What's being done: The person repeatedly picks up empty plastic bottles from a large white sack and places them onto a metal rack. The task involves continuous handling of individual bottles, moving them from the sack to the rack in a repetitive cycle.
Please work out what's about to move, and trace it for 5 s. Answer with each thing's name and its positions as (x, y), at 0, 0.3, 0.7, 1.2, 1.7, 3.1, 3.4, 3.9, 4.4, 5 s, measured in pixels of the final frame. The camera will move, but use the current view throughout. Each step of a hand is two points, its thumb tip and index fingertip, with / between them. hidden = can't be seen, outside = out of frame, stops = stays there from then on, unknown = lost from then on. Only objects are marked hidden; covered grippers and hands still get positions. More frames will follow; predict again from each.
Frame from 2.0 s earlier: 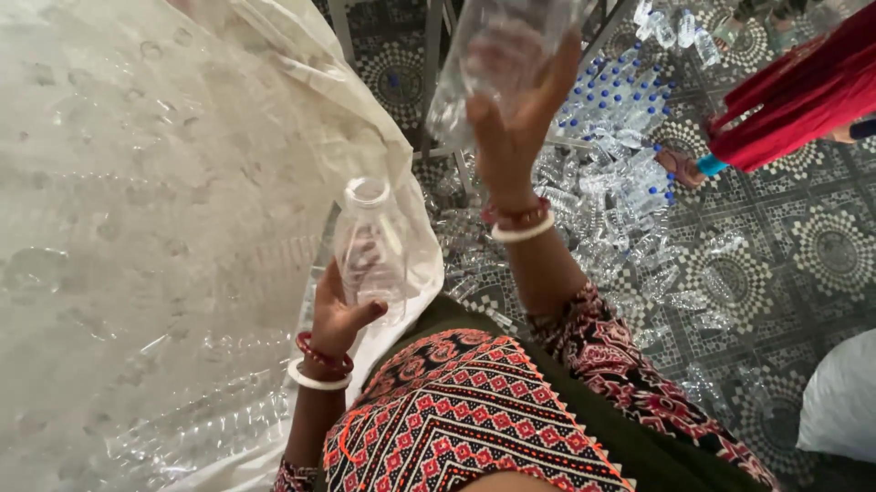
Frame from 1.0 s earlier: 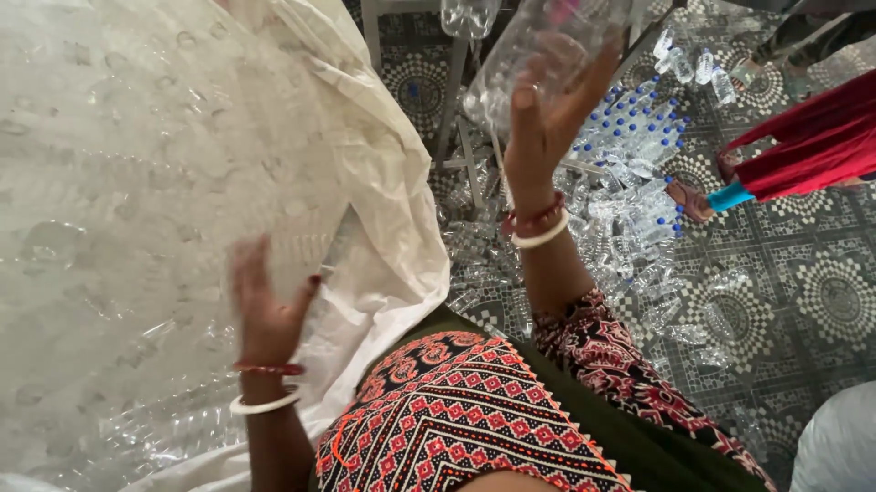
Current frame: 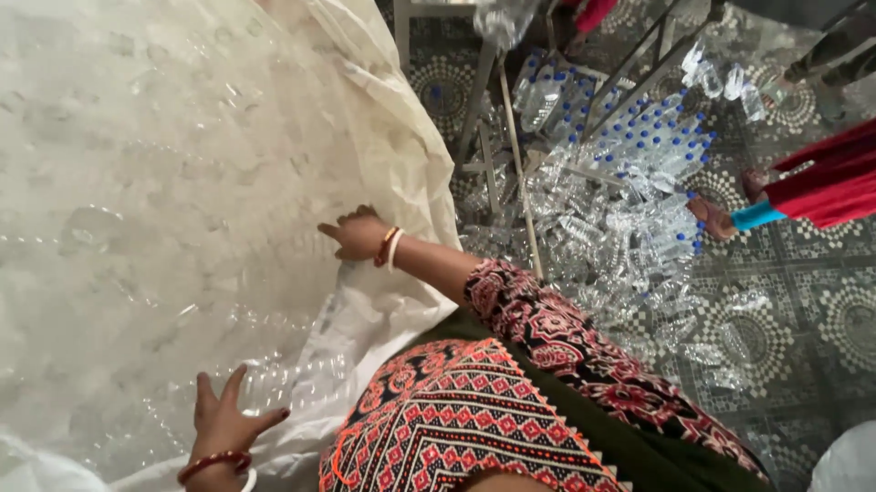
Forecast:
empty clear plastic bottle: (304, 253) (307, 253) (354, 126) (508, 164) (530, 93) hidden hidden hidden hidden hidden
empty clear plastic bottle: hidden hidden (225, 313) (203, 347) (208, 320) (427, 214) (507, 173) (524, 53) outside outside
left hand: (285, 413)/(241, 368) (304, 402)/(261, 357) (269, 351)/(221, 346) (209, 365)/(206, 372) (230, 329)/(200, 324) (466, 272)/(441, 252) (477, 263)/(488, 237) (314, 266)/(288, 224) (294, 315)/(263, 275) (180, 346)/(132, 337)
right hand: (342, 257)/(321, 227) (330, 263)/(311, 226) (336, 178)/(353, 113) (502, 160)/(519, 141) (533, 122)/(513, 120) (499, 65)/(571, 3) (536, 235)/(513, 127) (506, 49)/outside (349, 239)/(332, 205) (342, 232)/(323, 186)

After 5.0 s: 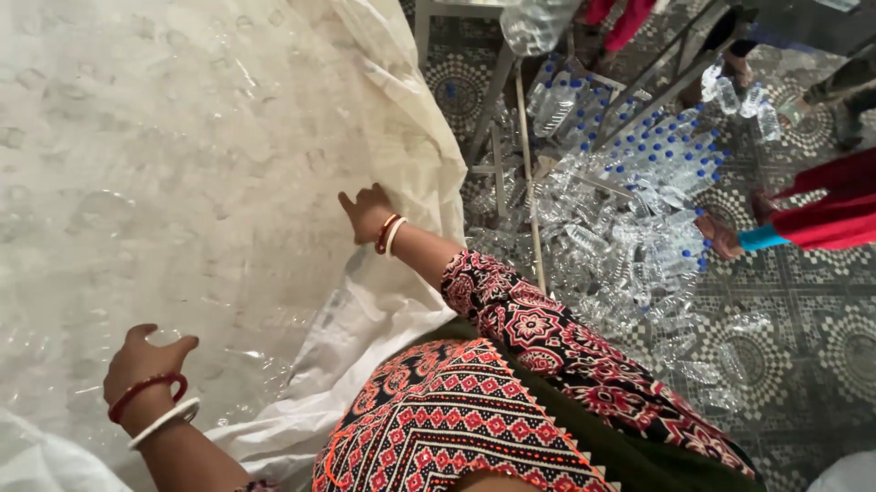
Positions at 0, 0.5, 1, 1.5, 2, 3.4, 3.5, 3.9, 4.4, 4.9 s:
empty clear plastic bottle: hidden (314, 250) (313, 188) (567, 131) hidden hidden hidden hidden hidden hidden
empty clear plastic bottle: (199, 348) (181, 320) (201, 256) (370, 160) (468, 156) (531, 43) (531, 43) (531, 43) (531, 43) hidden
empty clear plastic bottle: hidden hidden hidden hidden hidden hidden hidden (307, 277) (393, 256) (422, 203)
empty clear plastic bottle: hidden hidden hidden hidden hidden hidden hidden (226, 274) (348, 311) (414, 284)
left hand: (194, 347)/(148, 336) (195, 334)/(153, 323) (197, 339)/(204, 303) (391, 265)/(370, 205) (456, 253)/(431, 193) (194, 341)/(154, 319) (198, 329)/(157, 313) (258, 291)/(215, 275) (385, 325)/(376, 274) (417, 306)/(419, 228)
right hand: (356, 241)/(339, 195) (357, 231)/(320, 218) (309, 195)/(290, 143) (493, 186)/(572, 107) unknown

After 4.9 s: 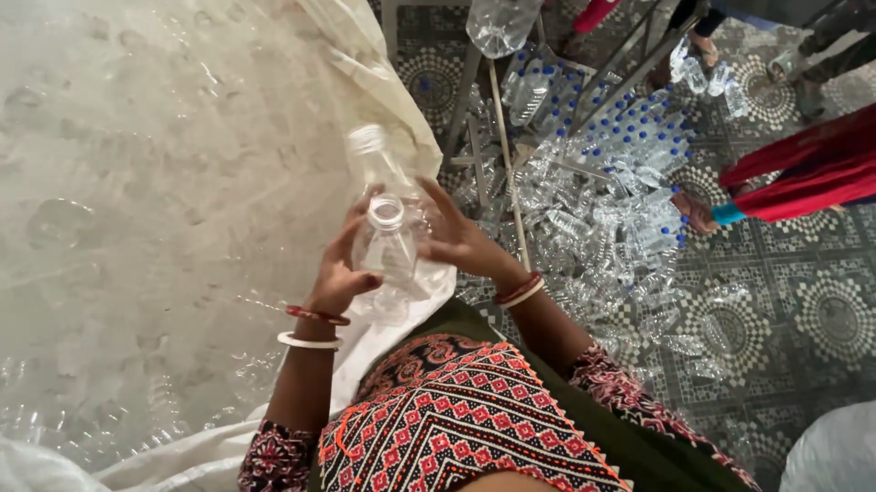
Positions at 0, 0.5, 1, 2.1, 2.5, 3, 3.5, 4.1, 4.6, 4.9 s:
large white sack: (205, 239) (205, 239) (205, 239) (205, 239) (101, 318) (182, 262) (143, 291) (158, 201) stops
empty clear plastic bottle: (383, 175) (525, 62) (489, 5) hidden hidden hidden hidden hidden hidden hidden
empty clear plastic bottle: (386, 260) (393, 249) (327, 176) outside outside hidden hidden hidden hidden hidden
empty clear plastic bottle: hidden hidden hidden hidden hidden hidden (262, 194) (280, 157) (255, 144) (285, 130)
left hand: (384, 278)/(383, 201) (395, 282)/(392, 192) (343, 208)/(328, 162) (41, 441)/(32, 445) (25, 445)/(22, 460) unknown
right hand: (416, 245)/(418, 176) (518, 78)/(592, 31) (393, 246)/(389, 153) (314, 146)/(342, 83) (361, 139)/(353, 123) (488, 209)/(485, 196) (399, 142)/(397, 127) (312, 181)/(314, 149) (290, 151)/(302, 167) (301, 171)/(308, 147)

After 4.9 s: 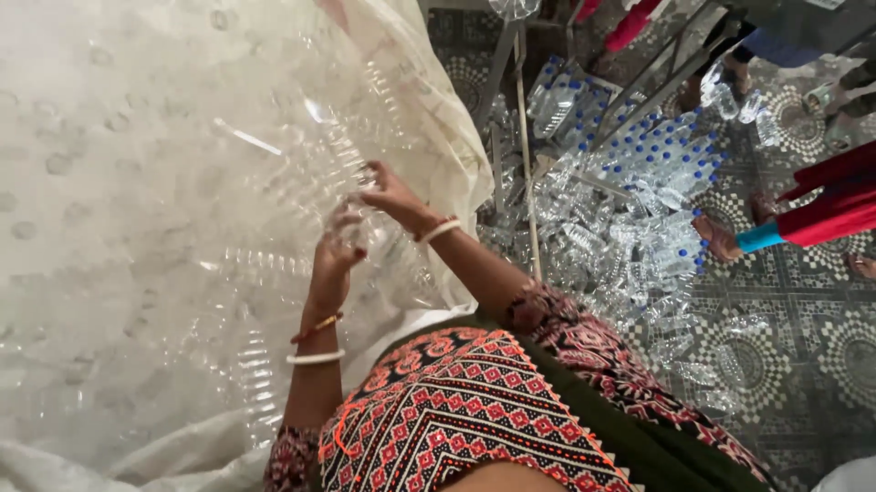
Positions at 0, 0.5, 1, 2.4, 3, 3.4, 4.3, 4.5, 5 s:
empty clear plastic bottle: (345, 153) (561, 59) (547, 5) hidden hidden hidden hidden hidden hidden
empty clear plastic bottle: (294, 175) (363, 194) (372, 153) outside hidden hidden hidden hidden hidden
empty clear plastic bottle: hidden hidden hidden hidden (375, 236) (414, 233) (541, 27) hidden hidden
empty clear plastic bottle: hidden hidden hidden (265, 340) (305, 299) (374, 312) (365, 291) (347, 273) (590, 82)
left hand: (360, 248)/(355, 216) (423, 272)/(408, 213) (424, 255)/(382, 192) (310, 384)/(243, 354) (255, 332)/(306, 249) (365, 365)/(394, 264) (383, 340)/(357, 253) (366, 310)/(337, 234) (356, 265)/(309, 213)
right hand: (357, 196)/(362, 170) (510, 113)/(606, 50) (458, 186)/(462, 124) (347, 152)/(349, 91) (405, 259)/(361, 250) (425, 265)/(409, 222) (516, 35)/outside (420, 227)/(420, 160) (566, 100)/(680, 74)

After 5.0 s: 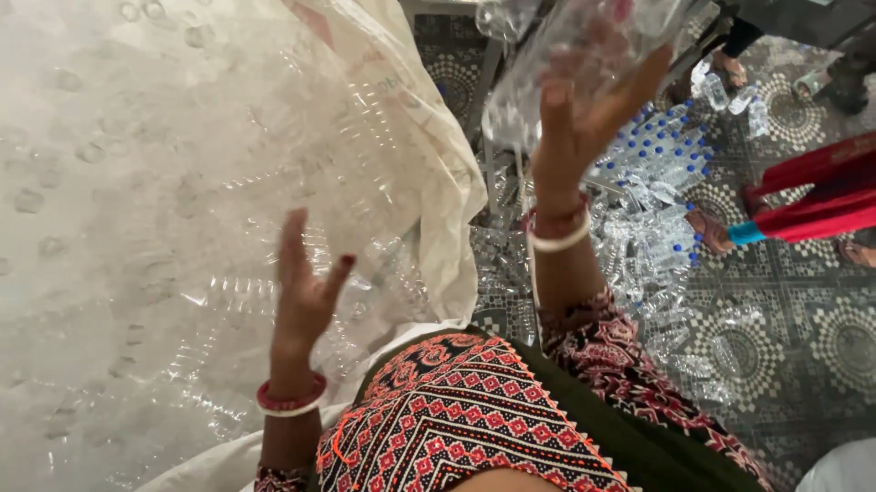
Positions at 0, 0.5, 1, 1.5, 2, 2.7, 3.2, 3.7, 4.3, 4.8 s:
empty clear plastic bottle: (568, 68) (522, 42) (489, 23) (489, 23) hidden hidden hidden hidden hidden hidden
empty clear plastic bottle: (308, 246) (308, 246) (290, 254) (293, 240) (569, 86) (483, 32) (482, 34) (482, 34) (482, 34) hidden
empty clear plastic bottle: (244, 294) (244, 294) (244, 294) (244, 294) (222, 310) (204, 242) (145, 247) (99, 274) (348, 229) (585, 95)
empty clear plastic bottle: hidden hidden hidden hidden hidden hidden hidden (130, 343) (223, 215) (320, 223)
left hand: (349, 262)/(301, 213) (310, 259)/(257, 245) (290, 265)/(230, 247) (328, 269)/(279, 249) (290, 306)/(257, 301) (267, 254)/(242, 246) (206, 269)/(182, 258) (136, 288)/(124, 276) (275, 286)/(304, 248) (345, 292)/(386, 261)
right hand: (547, 88)/(655, 57) (411, 70)/(443, 23) (350, 262)/(349, 222) (413, 315)/(404, 299) (499, 177)/(574, 90) (474, 81)/(526, 27) (468, 149)/(478, 118) (463, 178)/(464, 159) (357, 274)/(351, 196) (545, 166)/(632, 102)

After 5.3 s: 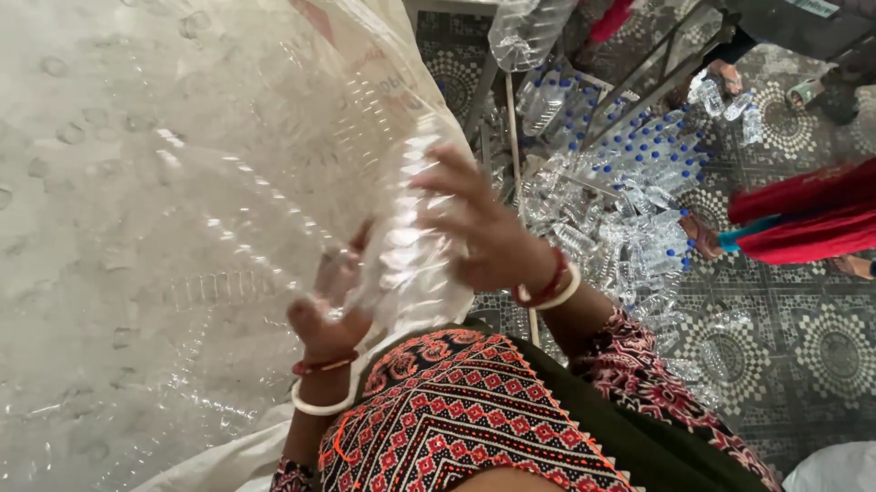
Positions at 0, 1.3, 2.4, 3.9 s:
empty clear plastic bottle: (413, 225) (518, 19) hidden hidden
empty clear plastic bottle: (257, 225) (357, 171) (516, 8) hidden
left hand: (296, 296)/(345, 247) (409, 269)/(389, 229) (168, 449)/(98, 486) (250, 305)/(186, 313)
right hand: (441, 235)/(425, 205) (414, 260)/(423, 162) (353, 343)/(309, 307) (363, 222)/(361, 199)

